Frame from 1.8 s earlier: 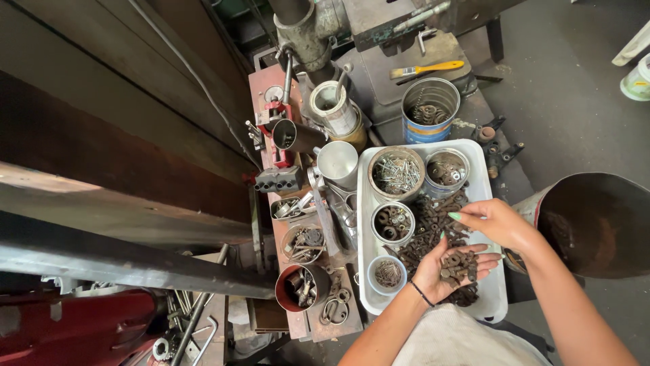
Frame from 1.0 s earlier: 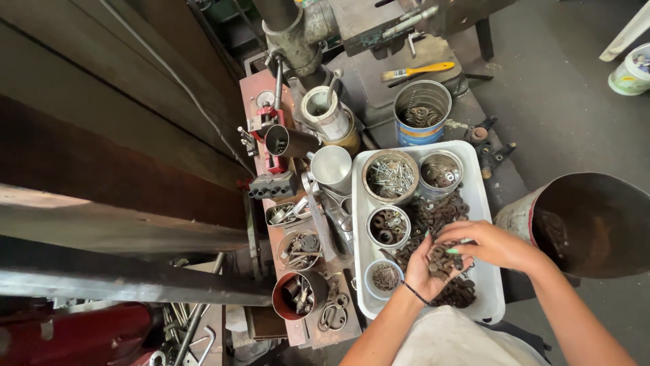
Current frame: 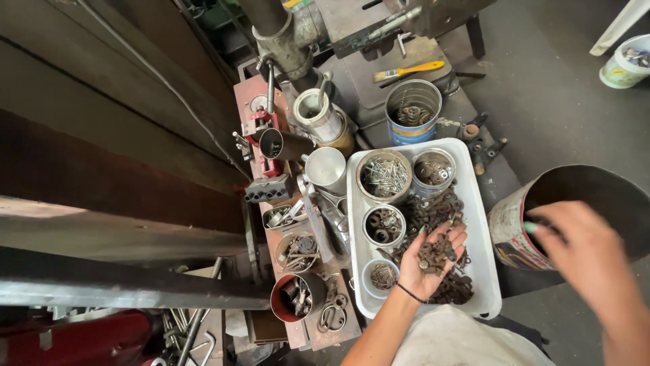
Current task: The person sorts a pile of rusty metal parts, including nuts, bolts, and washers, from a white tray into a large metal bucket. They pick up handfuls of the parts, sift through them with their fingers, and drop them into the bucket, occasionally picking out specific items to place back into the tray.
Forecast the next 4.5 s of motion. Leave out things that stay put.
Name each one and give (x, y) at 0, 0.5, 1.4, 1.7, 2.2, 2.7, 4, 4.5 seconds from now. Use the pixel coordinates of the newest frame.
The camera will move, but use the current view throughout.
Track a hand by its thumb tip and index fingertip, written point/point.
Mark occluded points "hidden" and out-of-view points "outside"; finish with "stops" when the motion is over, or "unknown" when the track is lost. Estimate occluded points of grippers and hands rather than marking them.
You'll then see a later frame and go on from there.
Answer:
handful of rusty nuts, bolts and washers: (436, 254) (430, 254) stops
left hand: (425, 230)/(451, 224) (423, 230)/(444, 226) (417, 229)/(436, 221) (415, 228)/(434, 220) (411, 228)/(433, 219) (413, 231)/(433, 223) (417, 231)/(440, 221) (418, 230)/(441, 221)
right hand: (539, 230)/(533, 215) (467, 248)/(459, 238) (433, 239)/(438, 229) (444, 220)/(443, 215) (451, 217)/(461, 199) (435, 246)/(434, 237) (446, 258)/(439, 254) (586, 223)/(594, 207)

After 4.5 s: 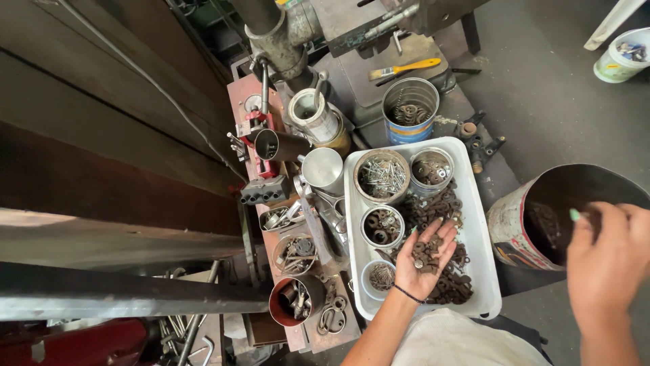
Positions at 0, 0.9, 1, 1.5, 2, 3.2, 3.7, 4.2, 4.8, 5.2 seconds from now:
handful of rusty nuts, bolts and washers: (427, 254) (420, 254) (419, 253) (420, 253) (439, 263) (437, 270) (431, 260) stops
left hand: (417, 231)/(440, 221) (411, 230)/(432, 219) (409, 229)/(429, 217) (411, 229)/(431, 218) (433, 239)/(447, 239) (433, 232)/(432, 246) (424, 233)/(447, 228) (427, 234)/(449, 228) (422, 233)/(444, 224) (422, 233)/(445, 225)
right hand: (586, 222)/(594, 206) (460, 239)/(452, 229) (455, 243)/(450, 229) (454, 248)/(454, 236) (426, 229)/(422, 217) (426, 264)/(423, 245) (442, 216)/(427, 212) (449, 248)/(431, 225) (457, 241)/(442, 212) (489, 226)/(488, 213)

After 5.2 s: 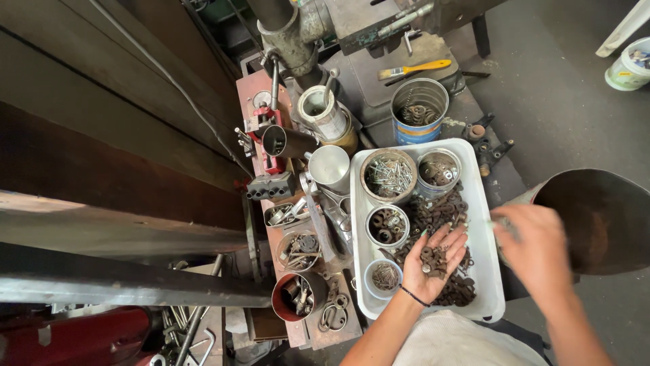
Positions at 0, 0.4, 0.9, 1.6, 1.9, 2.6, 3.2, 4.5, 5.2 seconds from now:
handful of rusty nuts, bolts and washers: (434, 260) (441, 263) (439, 266) (429, 262) (430, 262) (423, 257) (425, 257) (428, 253) (415, 259)
left hand: (427, 233)/(450, 226) (438, 237)/(466, 234) (425, 233)/(444, 241) (418, 230)/(441, 223) (420, 231)/(442, 227) (410, 230)/(432, 220) (413, 231)/(436, 220) (417, 229)/(440, 216) (406, 235)/(430, 220)
right hand: (495, 228)/(494, 215) (499, 238)/(478, 227) (444, 255)/(422, 257) (438, 259)/(422, 255) (438, 252)/(428, 252) (460, 218)/(463, 213) (441, 243)/(437, 235) (504, 240)/(504, 225) (431, 299)/(428, 291)

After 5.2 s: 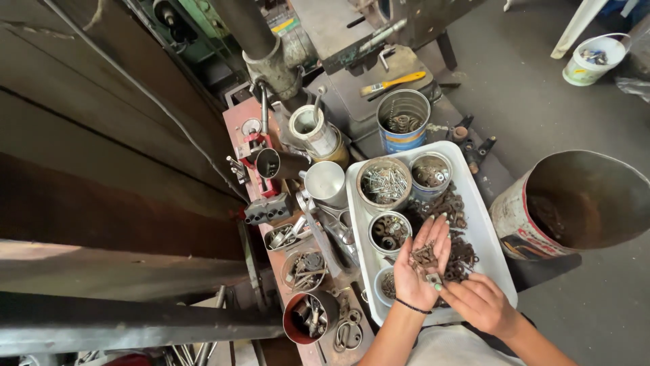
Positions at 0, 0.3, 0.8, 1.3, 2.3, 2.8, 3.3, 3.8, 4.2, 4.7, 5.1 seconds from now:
handful of rusty nuts, bolts and washers: (424, 259) (425, 262) (404, 258) (413, 270) (429, 262) (436, 259) (436, 260) (437, 256) (439, 257) (443, 264) (445, 263)
flat square metal nut: (433, 280) (437, 282) (453, 253) (346, 329) hidden hidden hidden hidden hidden hidden hidden
thick rusty bolt: hidden hidden hidden hidden (441, 268) (605, 225) hidden hidden hidden hidden hidden
left hand: (410, 236)/(432, 219) (412, 239)/(431, 221) (388, 241)/(400, 220) (394, 249)/(410, 226) (407, 240)/(428, 219) (410, 239)/(438, 216) (410, 241)/(436, 217) (412, 239)/(437, 215) (413, 240)/(440, 216) (419, 239)/(449, 219) (426, 238)/(453, 219)
right hand: (446, 296)/(441, 289) (448, 299)/(446, 294) (454, 258)/(450, 246) (417, 296)/(408, 290) (448, 275)/(443, 257) (590, 213)/(604, 209) (444, 291)/(445, 274) (457, 299)/(453, 291) (584, 197)/(592, 187) (467, 267)/(448, 256) (473, 274)/(464, 268)

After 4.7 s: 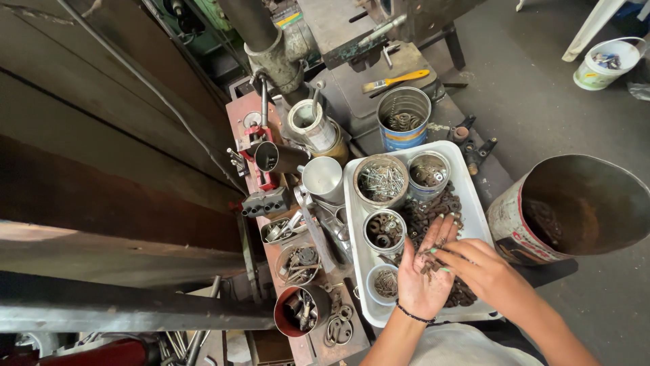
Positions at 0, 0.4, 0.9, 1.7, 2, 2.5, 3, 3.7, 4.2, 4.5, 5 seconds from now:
left hand: (409, 237)/(440, 219) (416, 237)/(445, 219) (411, 239)/(441, 220) (413, 239)/(445, 222) (414, 237)/(447, 219) (410, 239)/(447, 220) (413, 239)/(442, 220) (337, 292)/(334, 290) (337, 325)/(338, 307) (340, 318)/(341, 302) (388, 284)/(386, 272)
right hand: (455, 267)/(437, 256) (460, 275)/(452, 268) (537, 218)/(539, 208) (444, 285)/(436, 264) (456, 275)/(456, 259) (536, 232)/(539, 222) (453, 282)/(450, 266) (482, 253)/(479, 239) (461, 261)/(459, 253) (450, 267)/(441, 257) (459, 267)/(448, 257)

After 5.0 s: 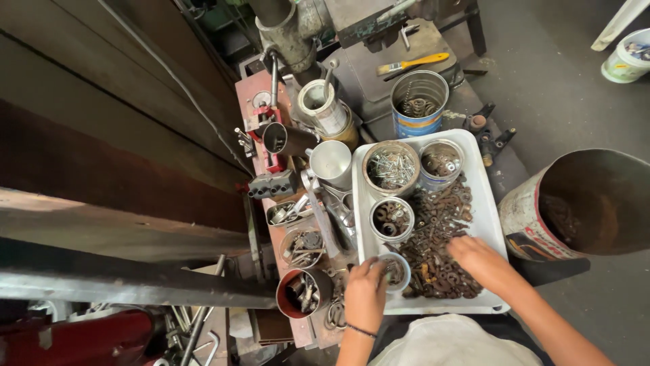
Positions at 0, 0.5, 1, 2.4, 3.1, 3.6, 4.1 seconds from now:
long rusty metal rod: hidden (591, 218) (576, 215) hidden hidden hidden hidden
left hand: (389, 275)/(387, 263) (440, 214)/(438, 203) (436, 209)/(433, 203) (454, 259)/(446, 255) (436, 269)/(431, 259) (442, 243)/(442, 233) (436, 247)/(427, 238)
right hand: (461, 262)/(451, 252) (593, 229)/(610, 206) (591, 241)/(595, 226) (535, 242)/(532, 231) (448, 215)/(441, 206) (450, 243)/(442, 233) (447, 240)/(436, 240)

